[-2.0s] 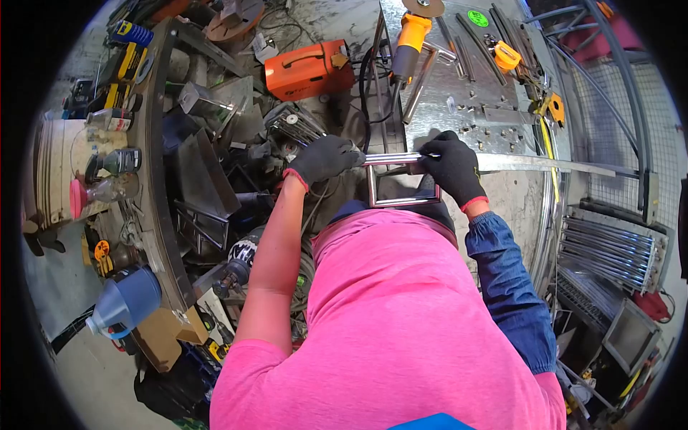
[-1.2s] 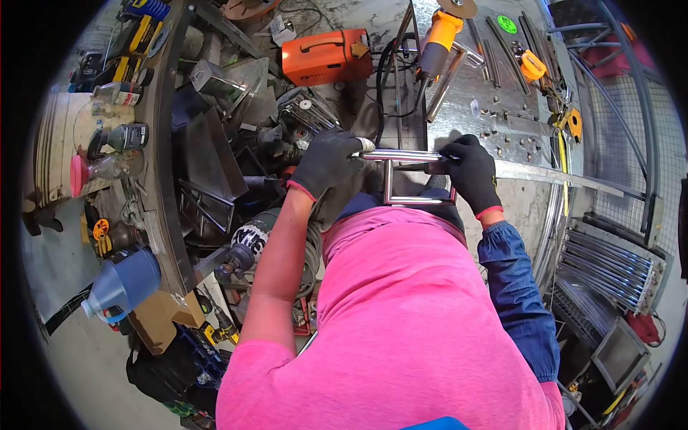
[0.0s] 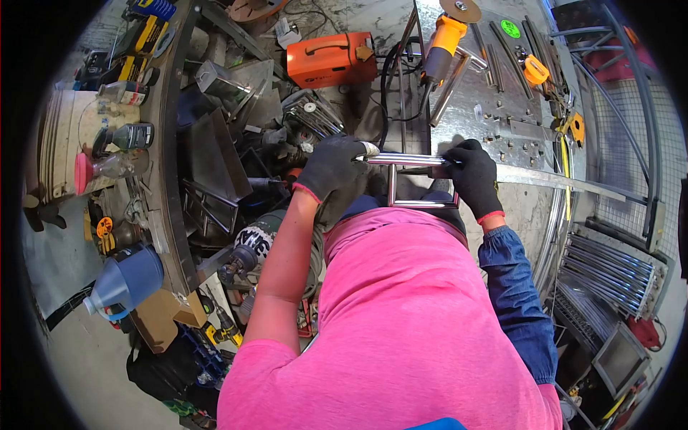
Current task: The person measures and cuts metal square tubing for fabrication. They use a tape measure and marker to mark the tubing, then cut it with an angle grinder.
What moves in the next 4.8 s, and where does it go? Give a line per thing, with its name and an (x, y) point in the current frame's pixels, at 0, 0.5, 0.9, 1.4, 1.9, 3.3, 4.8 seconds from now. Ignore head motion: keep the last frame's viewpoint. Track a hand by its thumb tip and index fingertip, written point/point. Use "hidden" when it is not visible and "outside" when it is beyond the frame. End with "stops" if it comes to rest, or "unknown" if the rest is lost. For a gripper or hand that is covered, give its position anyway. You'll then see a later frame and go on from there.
white marker pen: (361, 158) (362, 158) (361, 157) (317, 155) (374, 181) (397, 178) (398, 190)
left hand: (366, 166)/(373, 151) (364, 163)/(374, 150) (366, 165)/(372, 152) (335, 163)/(333, 144) (382, 183)/(386, 161) (399, 189)/(401, 169) (396, 199)/(403, 183)

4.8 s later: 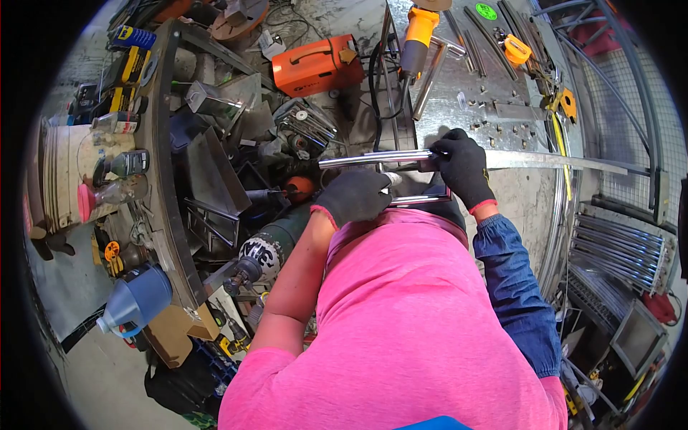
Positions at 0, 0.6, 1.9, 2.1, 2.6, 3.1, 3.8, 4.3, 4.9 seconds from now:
white marker pen: (387, 188) (387, 195) (345, 177) (346, 183) (347, 180) (350, 181) stops
left hand: (385, 197)/(392, 181) (386, 201)/(392, 187) (339, 154)/(346, 147) (339, 155)/(346, 148) (337, 149)/(346, 148) (337, 152)/(343, 144) stops

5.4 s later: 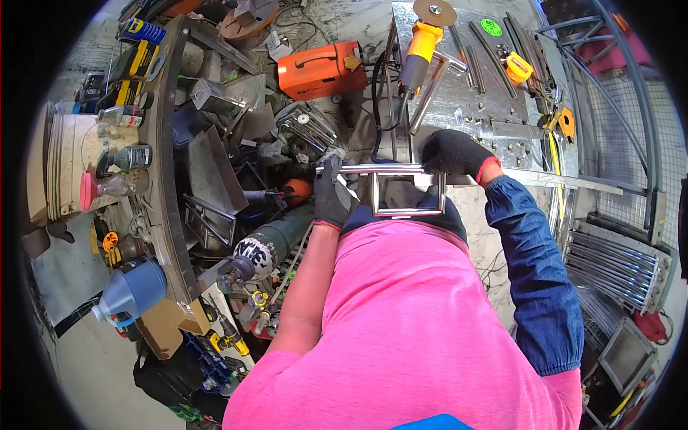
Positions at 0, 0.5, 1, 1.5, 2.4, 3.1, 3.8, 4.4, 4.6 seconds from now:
chrome tube frame with rectangular loop: (391, 182) (393, 183) (399, 184) (411, 183) (417, 182) (427, 183) stops
white marker pen: (347, 187) (348, 187) (350, 191) (359, 185) (338, 171) (349, 176) (355, 177) (349, 176) (339, 183)
left hand: (329, 158)/(338, 153) (326, 160)/(334, 152) (333, 163)/(339, 152) (347, 160)/(354, 155) (350, 172)/(350, 160) (361, 174)/(359, 161) (368, 176)/(365, 162) (364, 180)/(357, 155) (351, 185)/(346, 165)

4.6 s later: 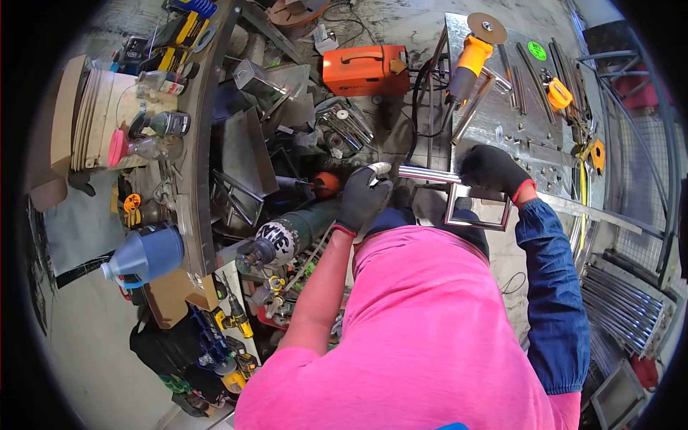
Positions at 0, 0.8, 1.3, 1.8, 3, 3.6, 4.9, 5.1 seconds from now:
white marker pen: (376, 181) (386, 180) (394, 178) (401, 176) (400, 176) (391, 176) stops
left hand: (388, 184)/(385, 164) (399, 183)/(393, 169) (406, 181)/(395, 176) (407, 181)/(410, 162) (406, 178)/(407, 162) (402, 181)/(397, 156) (404, 178)/(407, 162) (404, 179)/(406, 162)

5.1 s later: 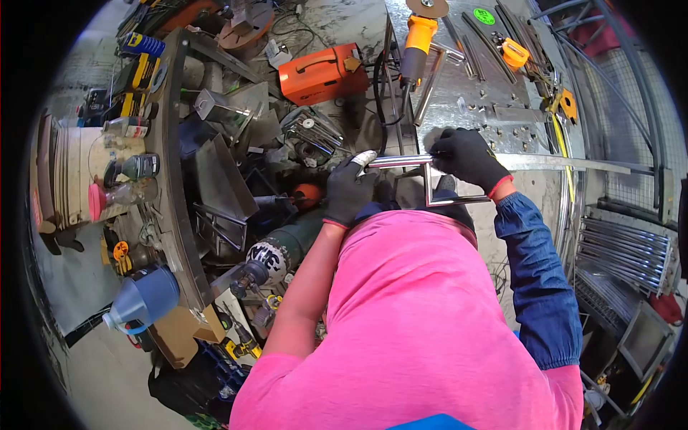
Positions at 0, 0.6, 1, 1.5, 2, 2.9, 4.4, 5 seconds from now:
white marker pen: (362, 171) (359, 169) (365, 168) (365, 168) (365, 168) (366, 169) (338, 184) (424, 200)
left hand: (373, 171)/(372, 154) (373, 174)/(366, 152) (377, 169)/(378, 155) (378, 168)/(378, 155) (378, 168)/(379, 154) (378, 167)/(377, 153) (319, 179)/(325, 176) (432, 198)/(426, 185)

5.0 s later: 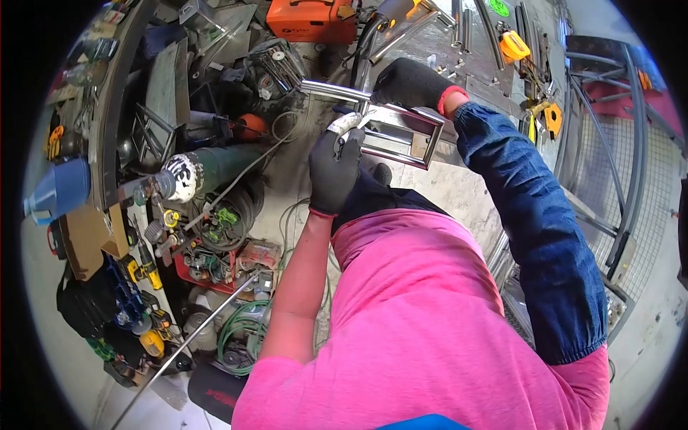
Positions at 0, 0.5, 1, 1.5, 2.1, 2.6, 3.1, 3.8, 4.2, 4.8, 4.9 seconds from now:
chrome tube frame with rectangular loop: (381, 119) (385, 116) (384, 118) (384, 118) (382, 120) (384, 121) (384, 111) (449, 133) (444, 129) (438, 130) (438, 130)
white marker pen: (347, 133) (354, 127) (351, 130) (353, 130) (338, 147) (346, 138) (342, 128) (335, 112) (340, 95) stops
long square metal tubing: hidden hidden hidden hidden hidden hidden (476, 142) (497, 153) stops
left hand: (357, 132)/(356, 118) (362, 133)/(361, 115) (361, 132)/(361, 115) (361, 133)/(361, 115) (326, 146)/(325, 135) (365, 136)/(366, 143) (369, 129)/(370, 140) (324, 110)/(327, 103) (352, 96)/(356, 93) (358, 101)/(360, 94) (357, 102)/(359, 94)
right hand: (375, 100)/(372, 89) (389, 91)/(375, 86) (384, 91)/(379, 92) (381, 89)/(378, 89) (374, 92)/(380, 89) (376, 96)/(373, 93) (389, 97)/(379, 81) (460, 125)/(450, 123) (458, 123)/(449, 119) stops

